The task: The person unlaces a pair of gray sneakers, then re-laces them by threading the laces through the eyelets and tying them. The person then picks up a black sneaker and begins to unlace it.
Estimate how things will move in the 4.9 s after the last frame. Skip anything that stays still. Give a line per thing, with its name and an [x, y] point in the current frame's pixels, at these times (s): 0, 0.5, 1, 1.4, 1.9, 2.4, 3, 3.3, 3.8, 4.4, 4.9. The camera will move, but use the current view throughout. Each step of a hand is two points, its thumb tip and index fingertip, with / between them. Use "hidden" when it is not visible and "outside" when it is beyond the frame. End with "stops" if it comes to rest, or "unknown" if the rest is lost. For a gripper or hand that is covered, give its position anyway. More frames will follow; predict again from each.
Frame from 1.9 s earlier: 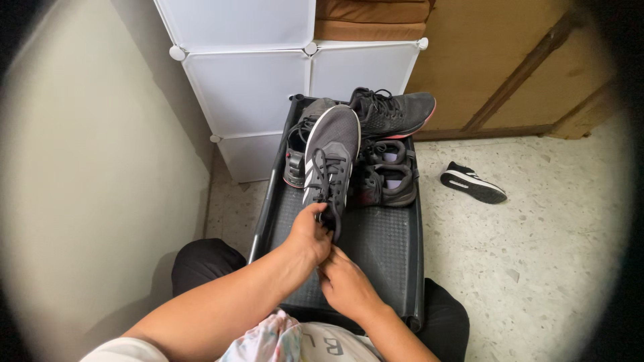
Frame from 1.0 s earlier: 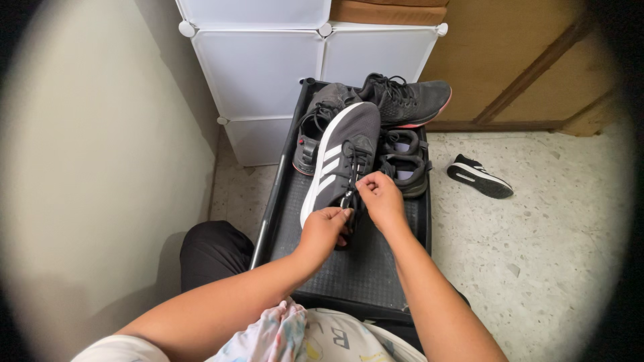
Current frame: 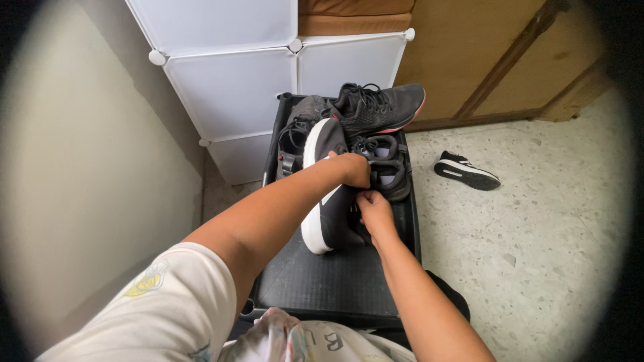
left hand: [366, 187]/[363, 183] [354, 189]/[361, 187] [359, 194]/[367, 186] [357, 199]/[368, 177] [341, 196]/[360, 167] [331, 195]/[350, 169] [340, 197]/[342, 185] [356, 163]/[353, 158] [368, 168]/[361, 173] [360, 177]/[355, 173] [341, 201]/[345, 173]
right hand: [358, 196]/[359, 197] [364, 196]/[366, 197] [381, 182]/[380, 187] [370, 200]/[372, 194] [364, 203]/[362, 188] [374, 178]/[369, 176] [342, 200]/[348, 191] [359, 183]/[357, 187] [359, 194]/[354, 181] [371, 255]/[361, 260] [344, 197]/[349, 186]

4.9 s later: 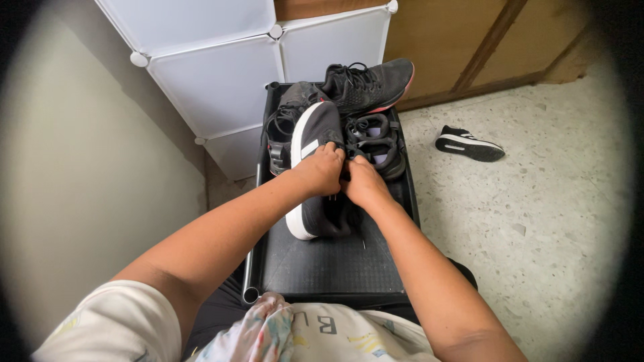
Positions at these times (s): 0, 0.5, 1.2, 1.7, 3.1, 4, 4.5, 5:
gray sneaker with white stripes and sole: [319, 171] [310, 172] [313, 173] [313, 171] [311, 172] [332, 161] stops
left hand: [336, 186]/[338, 158] [321, 186]/[329, 164] [317, 189]/[324, 163] [316, 187]/[321, 159] [317, 191]/[321, 166] [327, 185]/[333, 168] [331, 189]/[335, 147] [324, 180]/[344, 148]
right hand: [339, 182]/[343, 171] [336, 188]/[337, 175] [325, 192]/[330, 183] [326, 185]/[328, 179] [320, 189]/[321, 186] [334, 198]/[332, 193] [337, 197]/[331, 194] [329, 198]/[323, 195]

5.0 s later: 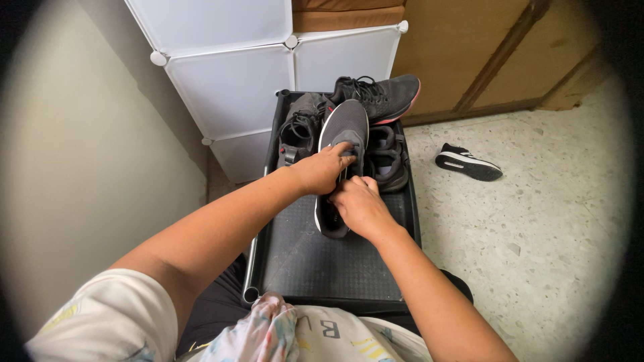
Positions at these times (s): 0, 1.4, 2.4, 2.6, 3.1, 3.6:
left hand: [332, 186]/[353, 156] [331, 185]/[343, 171] [328, 185]/[342, 170] [330, 183]/[341, 169] [330, 182]/[343, 168] [339, 182]/[351, 166]
right hand: [336, 203]/[330, 200] [333, 193]/[334, 187] [334, 194]/[340, 185] [332, 185]/[336, 179] [342, 213]/[343, 207] [338, 187]/[339, 179]

